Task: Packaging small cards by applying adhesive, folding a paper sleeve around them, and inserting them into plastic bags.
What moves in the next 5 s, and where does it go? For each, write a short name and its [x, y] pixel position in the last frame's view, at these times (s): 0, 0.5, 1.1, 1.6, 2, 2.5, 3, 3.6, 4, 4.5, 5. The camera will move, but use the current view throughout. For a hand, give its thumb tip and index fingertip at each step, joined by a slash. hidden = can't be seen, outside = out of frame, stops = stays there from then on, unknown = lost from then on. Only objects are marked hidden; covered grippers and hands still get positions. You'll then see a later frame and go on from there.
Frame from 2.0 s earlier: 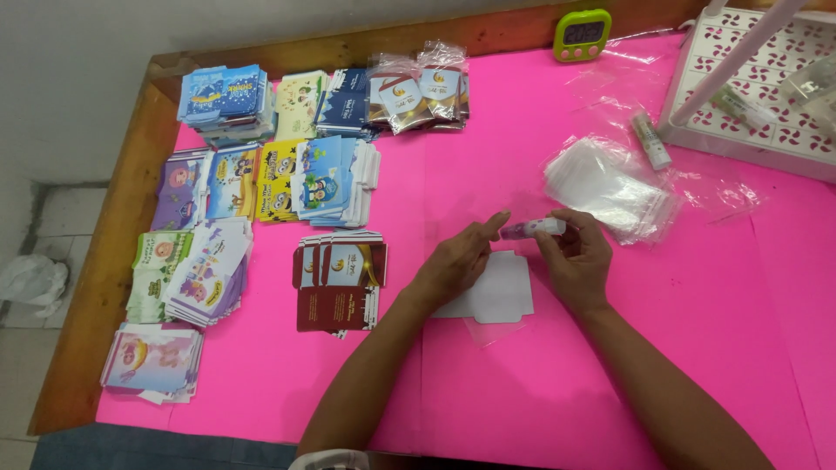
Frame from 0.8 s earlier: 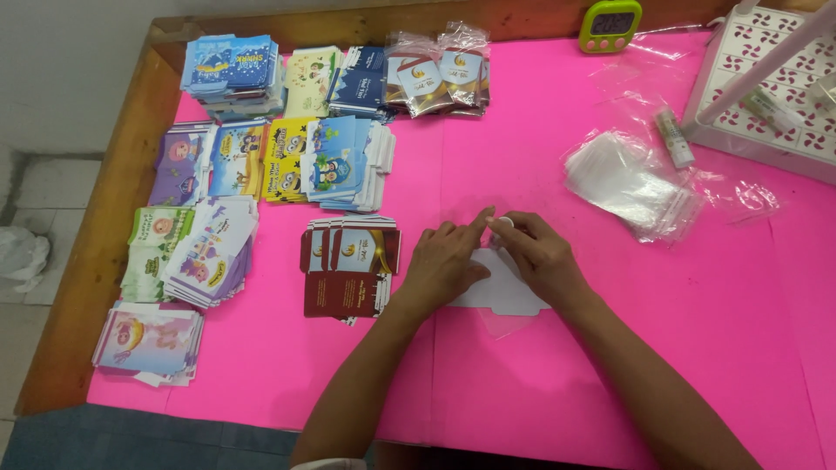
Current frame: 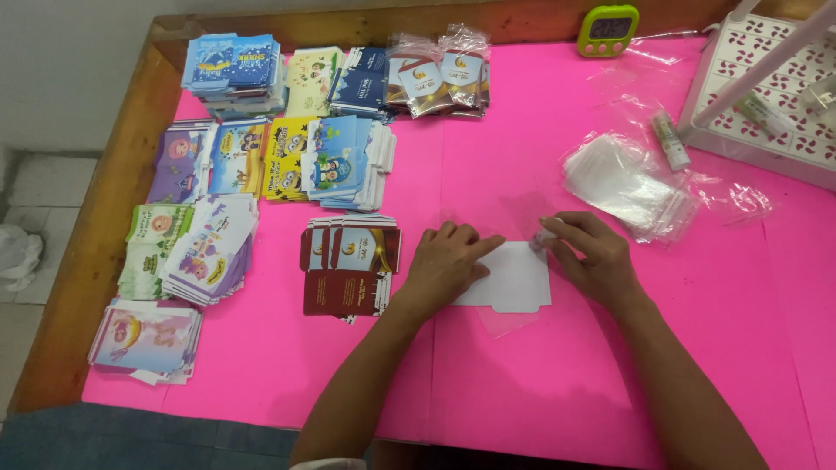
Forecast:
purple glue stick: [543, 236] [544, 236] [552, 275] [580, 284] [600, 233] [569, 232] stops
left hand: [483, 270]/[498, 238] [482, 267]/[498, 253] [482, 261]/[500, 250] [477, 264]/[490, 237] [478, 268]/[488, 238] [476, 263]/[496, 247] [488, 266]/[518, 239] [494, 263]/[524, 238] [492, 258]/[520, 236] [496, 267]/[530, 237] [496, 264]/[531, 239]
right hand: [548, 239]/[541, 220] [547, 233]/[545, 217] [550, 280]/[549, 263] [594, 296]/[586, 276] [583, 245]/[587, 224] [555, 245]/[572, 233] [565, 271]/[577, 265] [538, 297]/[542, 287] [528, 298]/[529, 296] [524, 301]/[519, 290] [540, 299]/[523, 276]

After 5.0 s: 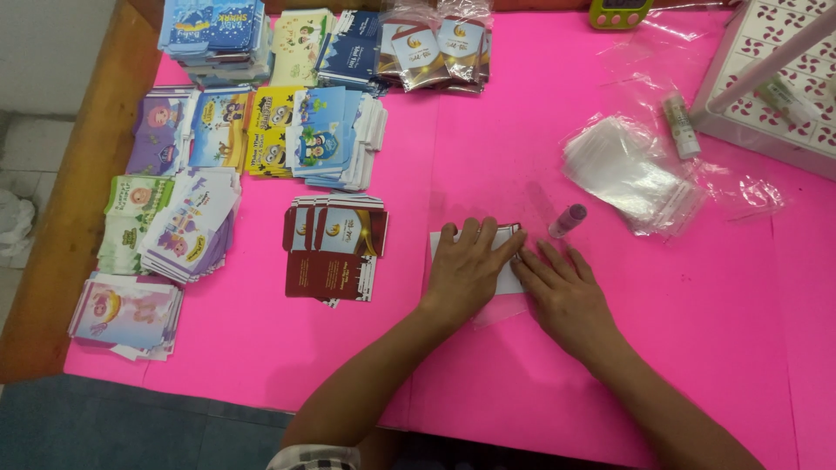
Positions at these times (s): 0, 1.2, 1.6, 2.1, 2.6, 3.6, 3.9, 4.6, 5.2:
left hand: [486, 251]/[524, 226] [483, 245]/[513, 229] [482, 245]/[521, 221] [487, 246]/[523, 223] [493, 245]/[525, 227] [466, 244]/[478, 230] [460, 246]/[479, 230] [473, 230]/[471, 190] [488, 253]/[505, 228]
right hand: [531, 288]/[514, 264] [530, 274]/[523, 261] [530, 275]/[523, 262] [535, 280]/[518, 265] [524, 277]/[519, 267] [523, 275]/[524, 266] [522, 281]/[497, 245] [522, 280]/[502, 237] [516, 284]/[510, 273]

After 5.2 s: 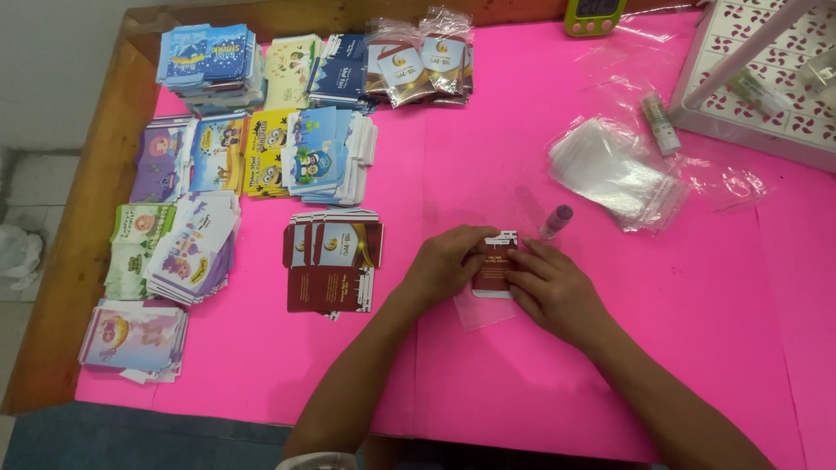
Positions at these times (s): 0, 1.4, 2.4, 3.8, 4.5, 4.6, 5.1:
maroon paper sleeve with white inside: [494, 264] [483, 242] [434, 198] [438, 200] [444, 223] [445, 226] [457, 230]
clear plastic bag: [482, 308] [482, 308] [481, 266] [470, 293] stops
left hand: [482, 257]/[496, 232] [466, 231]/[451, 184] [437, 210]/[436, 210] [434, 212]/[398, 164] [439, 215]/[429, 194] stops
right hand: [511, 286]/[505, 275] [490, 322]/[500, 295] [491, 298]/[502, 291] [480, 262]/[483, 255] [480, 266]/[477, 244] [478, 265]/[475, 246] [472, 270]/[475, 245]

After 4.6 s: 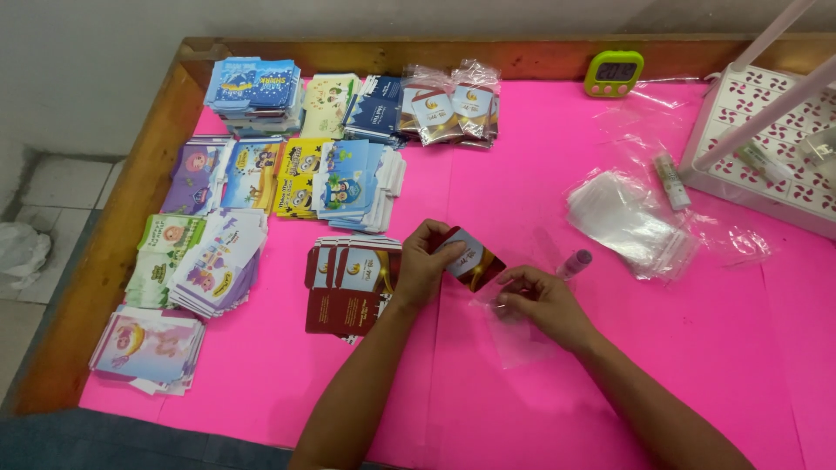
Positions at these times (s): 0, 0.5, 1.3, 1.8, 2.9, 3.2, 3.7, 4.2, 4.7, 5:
maroon paper sleeve with white inside: [469, 258] [481, 263] [481, 261] [481, 278] [479, 285] [491, 253] [499, 273] [507, 284] [506, 280] [509, 287]
clear plastic bag: [512, 325] [511, 322] [512, 321] [513, 319] [511, 322] [503, 292] [510, 306] [515, 304] [511, 290] [510, 287]
left hand: [465, 244]/[453, 233] [468, 250]/[460, 231] [468, 249]/[463, 231] [466, 262]/[471, 224] [469, 270]/[484, 232] [462, 243]/[464, 215] [472, 255]/[482, 242] [481, 253]/[490, 250] [482, 252]/[485, 251] [489, 262]/[489, 256]
right hand: [499, 298]/[497, 280] [494, 302]/[497, 279] [498, 296]/[500, 269] [502, 292]/[502, 286] [502, 298]/[499, 296] [509, 274]/[504, 273] [520, 272]/[515, 269] [506, 298]/[510, 290] [497, 317]/[496, 290] [496, 311]/[496, 288]

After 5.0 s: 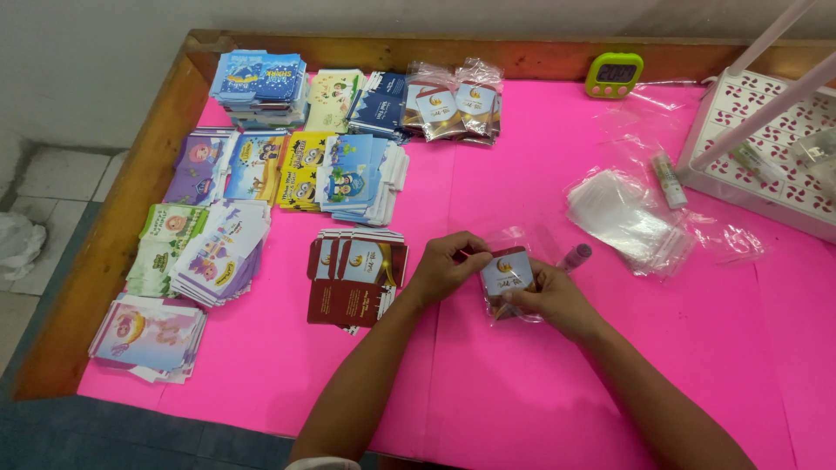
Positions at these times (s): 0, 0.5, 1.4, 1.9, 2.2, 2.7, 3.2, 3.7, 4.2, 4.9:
maroon paper sleeve with white inside: [508, 281] [507, 289] [506, 289] [502, 252] [442, 177] [435, 121] [425, 99] [454, 125] [465, 128] [440, 109]
clear plastic bag: [509, 281] [507, 282] [506, 283] [502, 244] [442, 171] [436, 113] [426, 93] [453, 119] [462, 124] [441, 101]
left hand: [490, 256]/[490, 250] [490, 261]/[492, 251] [489, 265]/[497, 256] [482, 261]/[480, 215] [430, 179]/[434, 171] [427, 133]/[423, 132] [406, 96]/[395, 90] [413, 129]/[408, 125] [484, 163]/[488, 156] [462, 137]/[434, 120]
right hand: [496, 304]/[496, 281] [498, 306]/[495, 279] [492, 308]/[492, 281] [514, 273]/[522, 247] [507, 277]/[512, 253] [508, 282]/[504, 269] [509, 279]/[504, 270] [505, 280]/[500, 271] [508, 284]/[504, 274] [515, 286]/[510, 278]

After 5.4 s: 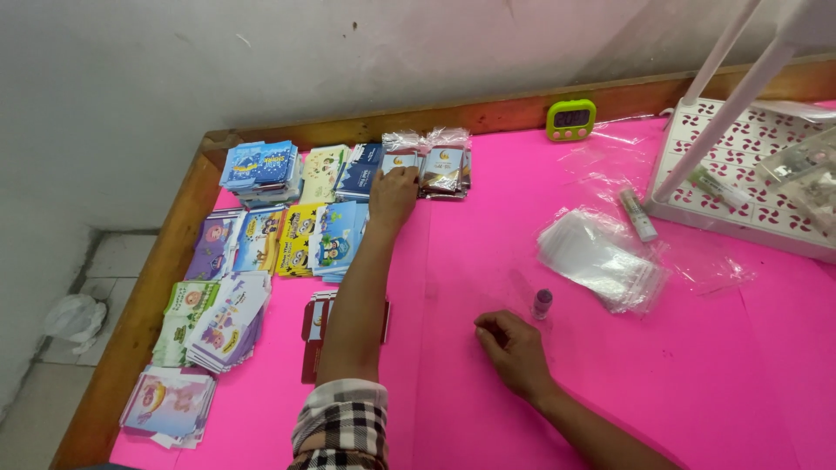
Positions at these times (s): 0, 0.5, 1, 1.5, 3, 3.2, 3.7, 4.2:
purple glue stick: [542, 304] [542, 304] [542, 304] [542, 304] [499, 313] [489, 317] [474, 315] [496, 316]
maroon paper sleeve with white inside: [317, 342] [317, 342] [194, 406] [179, 405] [390, 355] stops
left hand: [410, 180]/[414, 178] [390, 194]/[404, 183] [390, 334]/[367, 317] [391, 323]/[397, 316] [468, 350]/[465, 281] [469, 348]/[465, 280] [469, 350]/[466, 284] [469, 350]/[468, 288]
right hand: [480, 331]/[476, 324] [479, 329]/[474, 321] [481, 331]/[478, 327] [517, 311]/[557, 295] [492, 320]/[514, 301] [484, 324]/[496, 302] [471, 324]/[465, 306] [495, 320]/[489, 303]

